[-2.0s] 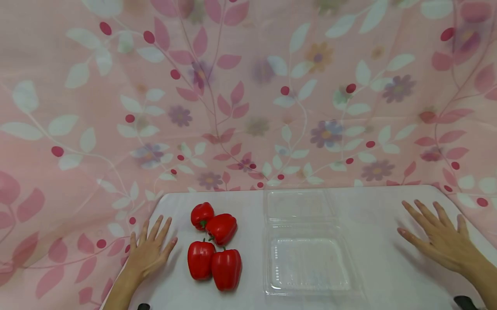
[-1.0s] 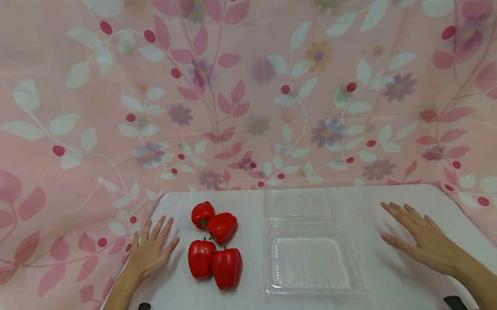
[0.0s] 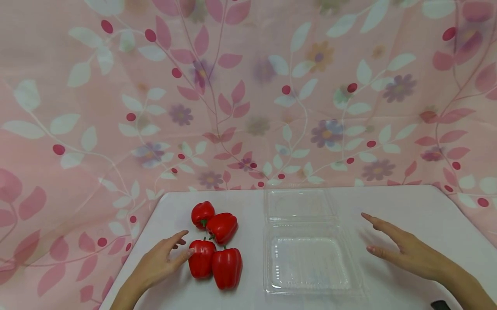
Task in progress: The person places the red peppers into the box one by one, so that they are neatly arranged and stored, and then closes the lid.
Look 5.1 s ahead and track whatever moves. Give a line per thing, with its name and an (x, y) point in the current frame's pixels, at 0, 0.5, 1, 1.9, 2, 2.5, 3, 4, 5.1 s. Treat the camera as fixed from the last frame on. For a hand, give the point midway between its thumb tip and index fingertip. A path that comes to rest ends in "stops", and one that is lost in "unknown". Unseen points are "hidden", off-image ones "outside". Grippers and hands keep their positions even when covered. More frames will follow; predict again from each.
red bell pepper: (202, 259) (202, 259) (202, 259) (199, 258) (198, 259) (196, 260) (196, 260) (192, 260) (201, 253)
left hand: (190, 244) (193, 248) (196, 250) (194, 253) (193, 253) (189, 261) (193, 256) (188, 258) (198, 252)
right hand: (366, 232) (358, 240) (353, 247) stops

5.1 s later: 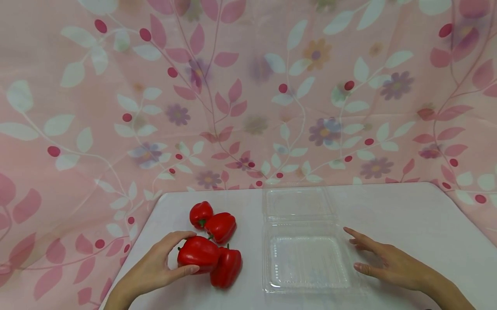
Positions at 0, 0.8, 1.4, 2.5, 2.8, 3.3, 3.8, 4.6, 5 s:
red bell pepper: (199, 254) (216, 248) (235, 243) (267, 245) (271, 244) (282, 245) (298, 250) (316, 259) (321, 263)
left hand: (196, 253) (213, 245) (231, 242) (264, 244) (269, 244) (281, 245) (297, 249) (316, 262) (323, 268)

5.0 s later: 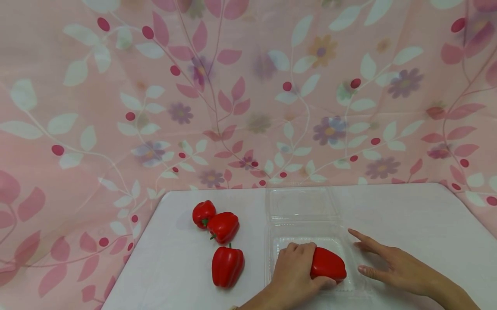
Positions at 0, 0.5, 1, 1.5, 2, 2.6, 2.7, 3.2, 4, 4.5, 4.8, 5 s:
red bell pepper: (325, 265) (332, 269) stops
left hand: (327, 270) (334, 276) (339, 277) (339, 275) (335, 275) (335, 276) (335, 276) (331, 269) (301, 250) (280, 248) (268, 245) (257, 242)

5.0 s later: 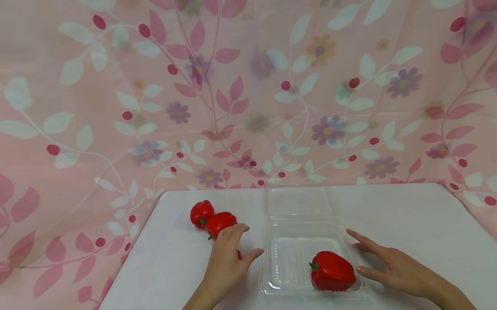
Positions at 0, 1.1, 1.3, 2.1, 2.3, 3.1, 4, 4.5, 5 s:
red bell pepper: (224, 266) (224, 266) (224, 266) (224, 266) (226, 264) (227, 260) (224, 258) stops
left hand: (255, 242) (228, 246) (226, 250) (224, 260) (224, 260) (227, 258) (227, 256) stops

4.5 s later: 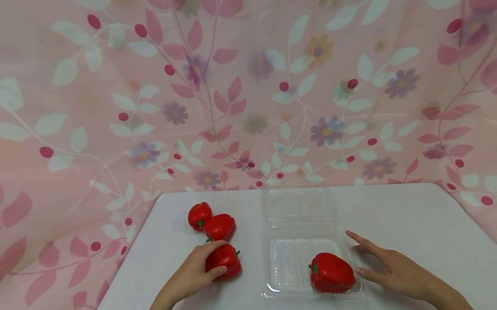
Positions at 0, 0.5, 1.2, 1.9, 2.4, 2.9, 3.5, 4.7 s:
red bell pepper: (223, 262) (226, 260) (233, 254) (249, 252) (260, 253) (273, 257) (282, 262) (290, 270)
left hand: (226, 259) (229, 257) (235, 249) (249, 246) (263, 248) (276, 253) (287, 259) (296, 273)

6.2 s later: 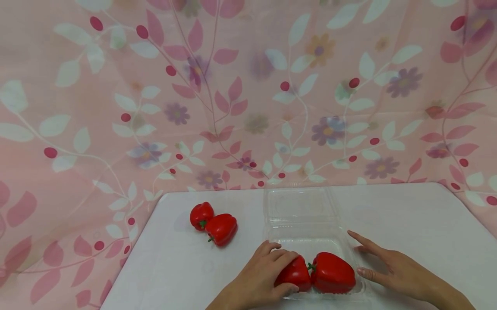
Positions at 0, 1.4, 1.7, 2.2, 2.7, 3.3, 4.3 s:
left hand: (297, 277) (280, 256) (272, 251) (261, 246) (248, 240) (233, 235) (220, 230)

